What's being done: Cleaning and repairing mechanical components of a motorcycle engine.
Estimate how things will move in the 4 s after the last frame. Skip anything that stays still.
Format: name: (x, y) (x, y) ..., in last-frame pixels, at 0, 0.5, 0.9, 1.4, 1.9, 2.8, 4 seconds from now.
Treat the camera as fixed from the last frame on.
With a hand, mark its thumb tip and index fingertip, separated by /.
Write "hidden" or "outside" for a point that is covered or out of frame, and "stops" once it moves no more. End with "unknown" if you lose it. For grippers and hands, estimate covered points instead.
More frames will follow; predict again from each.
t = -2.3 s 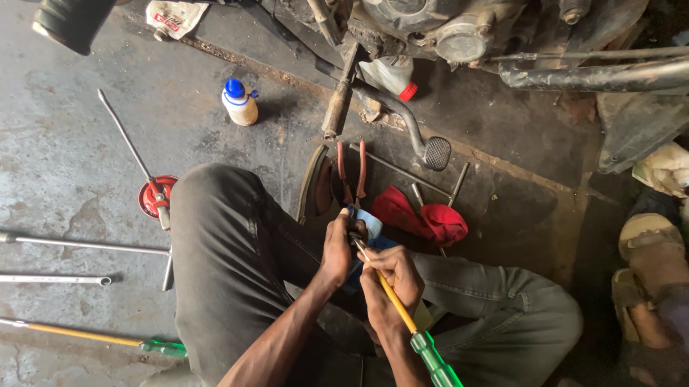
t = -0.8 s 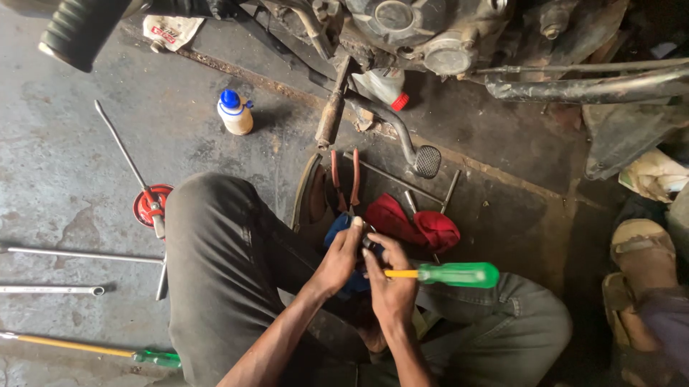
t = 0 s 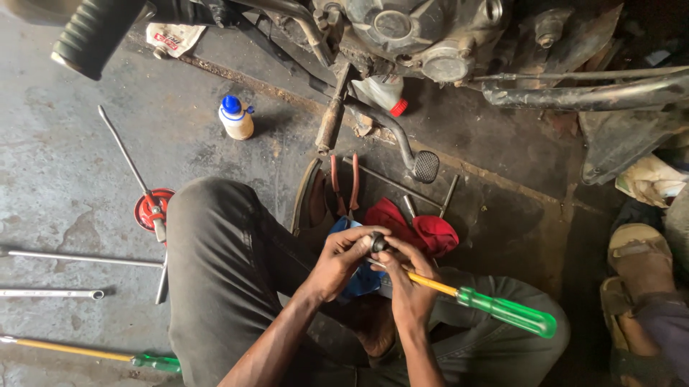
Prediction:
screwdriver with green handle and yellow shaft: (463, 295) (454, 323) (408, 331) (398, 340) (387, 330) (393, 247) (380, 217)
small black oil filler cap: (376, 242) (354, 237) (348, 239) (347, 238) (353, 240) (326, 230) (370, 243)
left hand: (370, 242)/(384, 232) (343, 220)/(362, 236) (334, 214)/(355, 235) (333, 214)/(351, 242) (343, 224)/(350, 243) (336, 226)/(337, 228) (363, 248)/(366, 241)
right hand: (383, 253)/(388, 239) (405, 250)/(394, 253) (396, 267)/(375, 263) (368, 271)/(369, 264) (351, 268)/(357, 261) (404, 246)/(399, 242) (379, 240)/(373, 234)

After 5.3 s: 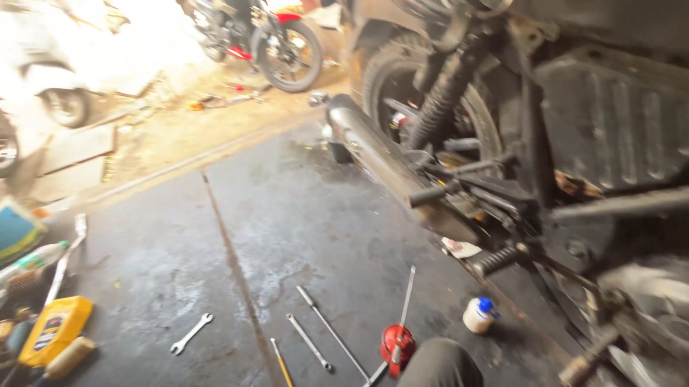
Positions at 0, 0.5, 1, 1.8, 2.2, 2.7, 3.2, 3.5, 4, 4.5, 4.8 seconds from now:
left hand: (432, 368)/(429, 358) (396, 324)/(394, 317) outside outside outside outside outside outside outside outside outside

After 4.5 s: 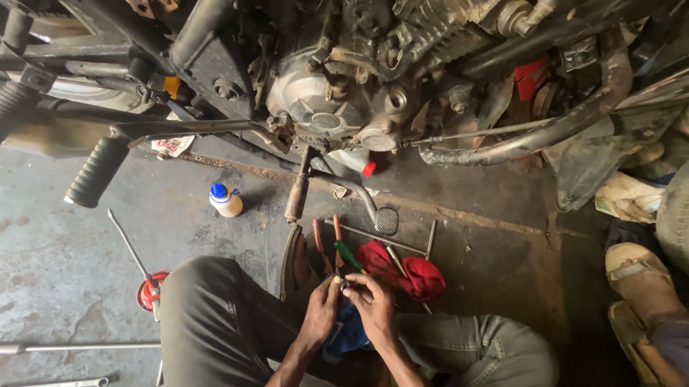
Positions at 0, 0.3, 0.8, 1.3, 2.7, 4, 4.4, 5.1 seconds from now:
screwdriver with green handle and yellow shaft: (360, 268) (360, 268) (360, 268) (360, 268) (360, 268) (360, 268) (361, 272) (423, 289)
small black oil filler cap: (343, 284) (360, 281) (380, 293) (369, 297) (356, 304) hidden hidden hidden
left hand: (339, 280)/(346, 289) (360, 292)/(359, 282) (428, 175)/(418, 118) (413, 156)/(417, 118) (410, 163)/(408, 100) (366, 292)/(359, 274) (334, 261)/(327, 265) (352, 274)/(348, 273)
right hand: (347, 291)/(348, 279) (370, 280)/(371, 279) (390, 291)/(385, 289) (373, 295)/(370, 293) (354, 305)/(358, 303) (360, 302)/(359, 296) (372, 280)/(372, 270) (413, 293)/(422, 277)

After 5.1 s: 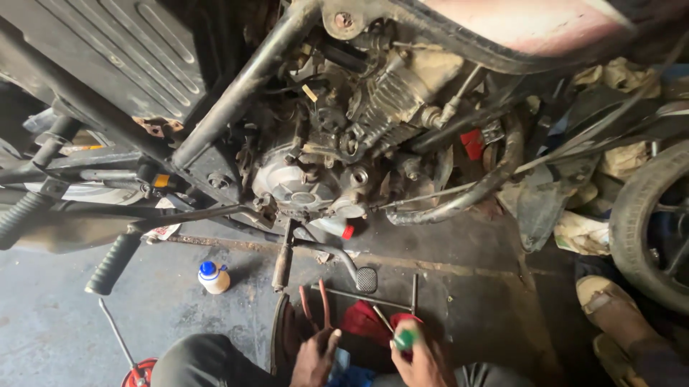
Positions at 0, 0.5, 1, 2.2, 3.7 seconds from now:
screwdriver with green handle and yellow shaft: (405, 339) (365, 364) (392, 342) (372, 211) (369, 154)
left hand: (336, 332)/(332, 332) (328, 303)/(340, 311) (292, 265)/(288, 265) (266, 267)/(261, 270) (266, 279)/(259, 270)
right hand: (392, 342)/(398, 325) (364, 370)/(370, 370) (378, 324)/(379, 314) (358, 201)/(353, 190) (346, 153)/(350, 155)

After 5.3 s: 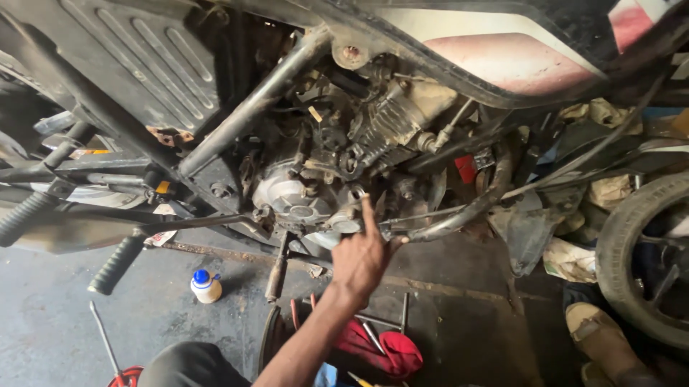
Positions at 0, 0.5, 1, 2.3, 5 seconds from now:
left hand: (403, 236)/(357, 193) (384, 228)/(383, 222) (333, 296)/(323, 288) (300, 324)/(299, 318) (375, 226)/(370, 205)

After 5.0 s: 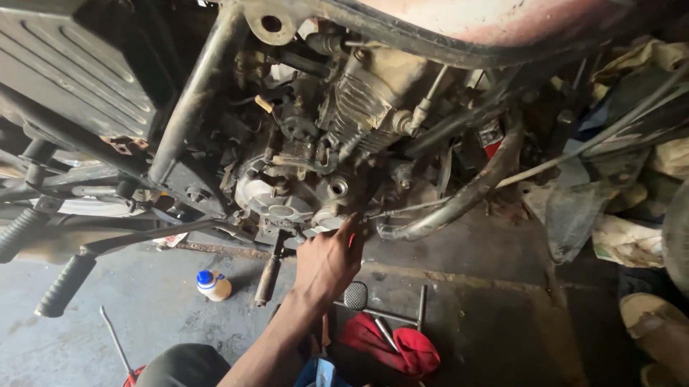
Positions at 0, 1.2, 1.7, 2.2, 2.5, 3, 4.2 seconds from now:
screwdriver with green handle and yellow shaft: hidden hidden hidden (411, 385) outside (439, 309) (401, 170)
left hand: (360, 235)/(355, 210) (337, 262)/(334, 252) (310, 347)/(307, 346) (339, 382)/(338, 374) (337, 384)/(335, 376) (330, 369)/(328, 356) (327, 365)/(328, 360)

